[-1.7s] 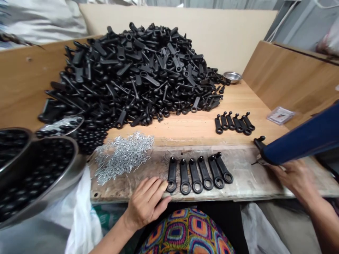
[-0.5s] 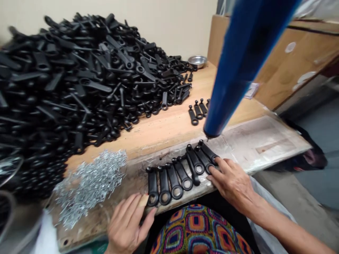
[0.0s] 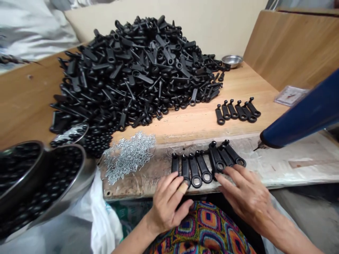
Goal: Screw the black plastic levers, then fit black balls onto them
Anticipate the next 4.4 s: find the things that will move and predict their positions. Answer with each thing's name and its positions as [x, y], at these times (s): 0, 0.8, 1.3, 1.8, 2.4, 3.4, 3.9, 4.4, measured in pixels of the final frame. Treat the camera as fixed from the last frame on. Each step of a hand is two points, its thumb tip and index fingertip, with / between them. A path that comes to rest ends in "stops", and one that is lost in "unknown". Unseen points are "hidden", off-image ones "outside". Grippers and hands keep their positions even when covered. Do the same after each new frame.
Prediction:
black plastic lever: [212, 164] [212, 164] [217, 152] [217, 154] [214, 156] [212, 163] stops
black plastic lever: [217, 157] [217, 157] [229, 158] [228, 156] [223, 157] [223, 166] stops
pair of black plastic levers: [230, 155] [239, 164] [240, 152] [236, 150] [235, 154] [234, 157] stops
pair of black plastic levers: [251, 110] [251, 110] [251, 110] [251, 110] [251, 110] [251, 110] [253, 117] [256, 123]
left hand: [185, 199]/[186, 185] [191, 197]/[194, 188] [231, 182]/[234, 171] [235, 179]/[238, 172] [236, 182]/[237, 169] [193, 186]/[199, 181] [170, 182]/[167, 175] [170, 183]/[170, 177]
right hand: [226, 185]/[218, 177] [253, 187]/[250, 180] [253, 166]/[252, 160] [249, 161]/[245, 158] [248, 172]/[243, 167] [254, 126]/[250, 124] unknown

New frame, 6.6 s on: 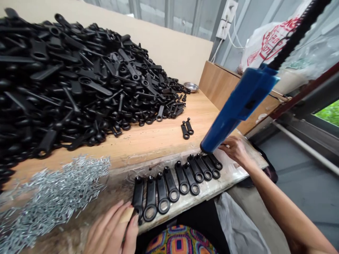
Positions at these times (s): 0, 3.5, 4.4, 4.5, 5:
blue electric screwdriver: [238, 109] [238, 109] [222, 95] [236, 91] [241, 116]
pair of black plastic levers: [222, 147] [228, 162] hidden hidden hidden
right hand: [217, 145]/[219, 145] [234, 149]/[238, 129] [211, 134]/[214, 104] [219, 131]/[219, 107] [223, 133]/[228, 112]

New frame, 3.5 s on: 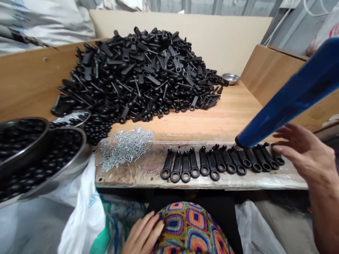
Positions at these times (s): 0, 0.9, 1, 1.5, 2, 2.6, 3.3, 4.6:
blue electric screwdriver: [291, 97] [263, 79] [286, 73] [288, 107] [296, 120] [295, 120] [290, 118] [290, 118]
right hand: [271, 147]/[283, 125] [241, 119]/[251, 89] [251, 117]/[257, 93] [257, 122]/[269, 101] [273, 124]/[285, 108] [271, 123]/[282, 109] [269, 126]/[275, 114] [244, 133]/[260, 116]

